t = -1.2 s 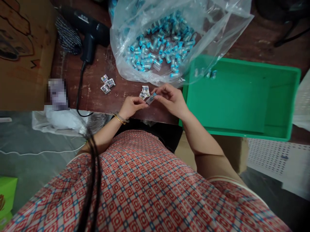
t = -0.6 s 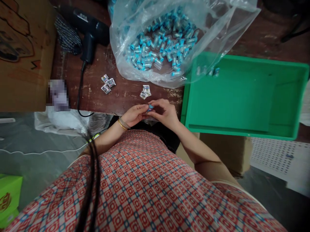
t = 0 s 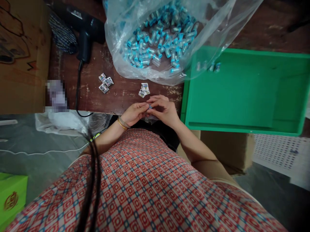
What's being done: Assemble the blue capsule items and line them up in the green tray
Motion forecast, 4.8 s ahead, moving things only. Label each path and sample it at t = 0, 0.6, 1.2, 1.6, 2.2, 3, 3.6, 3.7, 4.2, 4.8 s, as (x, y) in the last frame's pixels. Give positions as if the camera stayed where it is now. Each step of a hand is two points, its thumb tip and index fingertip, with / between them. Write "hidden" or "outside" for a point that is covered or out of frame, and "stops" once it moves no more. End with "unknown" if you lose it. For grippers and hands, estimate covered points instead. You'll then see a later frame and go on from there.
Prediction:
clear capsule with blue cap: (150, 108) (223, 77) (230, 80) stops
clear capsule: hidden hidden hidden hidden (163, 62) (152, 92) (161, 95) (156, 89) (161, 63) hidden
small printed label sleeve: hidden hidden hidden hidden hidden (145, 96) (139, 98) (137, 97) (132, 95) (132, 96)
left hand: (150, 105)/(152, 108) (146, 99)/(149, 98) (142, 88)/(140, 87) (143, 87)/(141, 89) (140, 89)/(138, 87) (150, 98)/(144, 98) (142, 101)/(137, 101) (140, 101)/(136, 101) (132, 96)/(130, 97) (133, 97)/(132, 97)
right hand: (147, 110)/(149, 109) (223, 69)/(219, 75) (154, 81)/(157, 84) (155, 59)/(158, 60) (157, 64)/(159, 64) (155, 89)/(155, 86) (161, 92)/(162, 91) (157, 85)/(159, 84) (156, 67)/(153, 66) (155, 77)/(155, 73)

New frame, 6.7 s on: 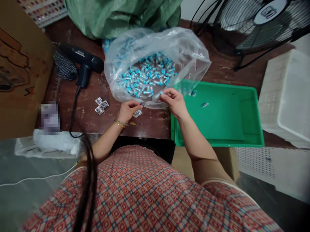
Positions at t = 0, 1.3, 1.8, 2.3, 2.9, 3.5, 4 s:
clear capsule with blue cap: (159, 95) (147, 121) (214, 111) (206, 104) (197, 95) stops
clear capsule with blue cap: hidden hidden hidden hidden (144, 91) (143, 112) (146, 111)
small printed label sleeve: (141, 106) (146, 123) (213, 111) hidden hidden hidden hidden
left hand: (144, 106)/(139, 107) (149, 122)/(148, 122) (129, 118)/(131, 119) (134, 113)/(133, 113) (133, 112)/(132, 114) (140, 115)/(137, 116) (140, 115)/(139, 116)
right hand: (159, 94)/(161, 94) (145, 125)/(145, 124) (214, 96)/(217, 103) (197, 85)/(197, 81) (146, 93)/(142, 91) (141, 112)/(141, 112) (141, 111)/(141, 113)

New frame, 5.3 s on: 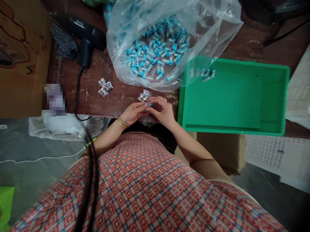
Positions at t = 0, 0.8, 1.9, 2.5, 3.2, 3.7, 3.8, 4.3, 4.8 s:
clear capsule with blue cap: (149, 105) (229, 83) hidden hidden hidden hidden hidden hidden hidden
clear capsule with blue cap: hidden hidden (158, 70) (162, 68) (162, 85) (154, 98) (154, 99) (151, 103) (153, 105)
small printed label sleeve: hidden hidden hidden (141, 94) (146, 97) (152, 104) (152, 103) (151, 106) (162, 101)
left hand: (149, 104)/(151, 105) (144, 103)/(145, 103) (152, 94)/(152, 94) (145, 92)/(141, 93) (149, 100)/(144, 101) (151, 108)/(147, 108) (152, 109)/(147, 108) (151, 103)/(153, 105) (155, 105)/(155, 105)
right hand: (145, 108)/(147, 105) (226, 74)/(225, 74) (160, 70)/(156, 68) (156, 73)/(154, 71) (159, 88)/(160, 84) (155, 95)/(154, 90) (154, 96)/(155, 93) (149, 108)/(151, 104) (151, 107)/(151, 107)

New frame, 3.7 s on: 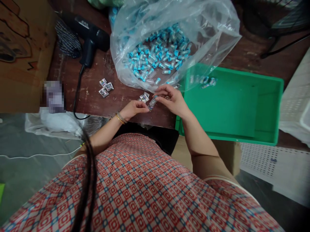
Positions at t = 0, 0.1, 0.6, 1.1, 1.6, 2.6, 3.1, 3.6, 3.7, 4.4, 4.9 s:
clear capsule with blue cap: (153, 101) (153, 102) (150, 107) (151, 109) (175, 99) (221, 82) stops
clear capsule with blue cap: hidden hidden hidden hidden hidden hidden hidden (162, 82) (162, 82) (161, 90) (157, 93)
small printed label sleeve: (151, 107) (151, 106) (150, 109) (161, 105) (171, 101) hidden hidden hidden hidden hidden hidden
left hand: (150, 111)/(146, 110) (150, 112)/(146, 111) (150, 107)/(152, 108) (153, 109)/(154, 108) (153, 105)/(154, 99) (142, 107)/(143, 105) (154, 79)/(156, 83) (153, 74)/(151, 75) (153, 77)/(151, 79) (157, 85)/(150, 89) (156, 91)/(150, 94)
right hand: (154, 99)/(154, 94) (153, 100)/(155, 96) (148, 111)/(150, 108) (150, 110)/(150, 111) (180, 98)/(180, 95) (177, 59)/(172, 60) unknown

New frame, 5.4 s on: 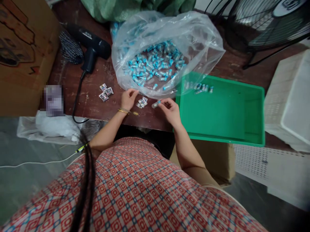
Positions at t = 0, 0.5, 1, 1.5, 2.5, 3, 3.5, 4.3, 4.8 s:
clear capsule with blue cap: (156, 104) (152, 102) (147, 101) (151, 97) (148, 110) (152, 111) (219, 98) (221, 92) (214, 90)
small printed label sleeve: hidden (141, 103) (141, 103) (142, 103) (147, 113) (151, 113) hidden hidden hidden
left hand: (141, 93)/(139, 97) (140, 101)/(140, 104) (140, 100)/(139, 103) (143, 103)/(138, 103) (149, 109)/(149, 111) (154, 112)/(154, 108) (146, 107)/(144, 107) (136, 103)/(136, 103) (139, 100)/(138, 102)
right hand: (158, 104)/(160, 104) (147, 100)/(147, 101) (142, 100)/(142, 101) (151, 95)/(150, 91) (145, 112)/(147, 110) (148, 115)/(150, 109) (221, 90)/(219, 90) (215, 93)/(217, 90) (211, 94)/(213, 87)

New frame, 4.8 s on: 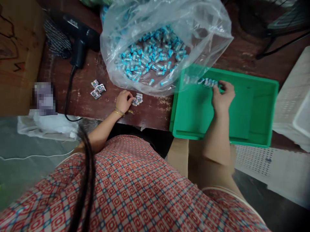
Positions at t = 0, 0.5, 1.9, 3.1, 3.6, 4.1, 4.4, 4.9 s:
clear capsule with blue cap: hidden hidden (147, 108) (162, 108) (170, 104) (233, 82) (217, 84) (226, 83)
small printed label sleeve: hidden (139, 109) (145, 109) (157, 110) (164, 107) hidden hidden hidden
left hand: (134, 98)/(133, 99) (140, 108)/(136, 109) (146, 114)/(145, 112) (162, 107)/(160, 106) (166, 101)/(162, 102) (134, 96)/(134, 97) (136, 99)/(134, 99) (134, 98)/(133, 101)
right hand: (214, 89)/(217, 82) (141, 108)/(143, 111) (149, 106)/(149, 106) (155, 110)/(157, 107) (167, 105)/(169, 100) (237, 75)/(227, 85) (215, 82)/(216, 80) (162, 80)/(159, 81)

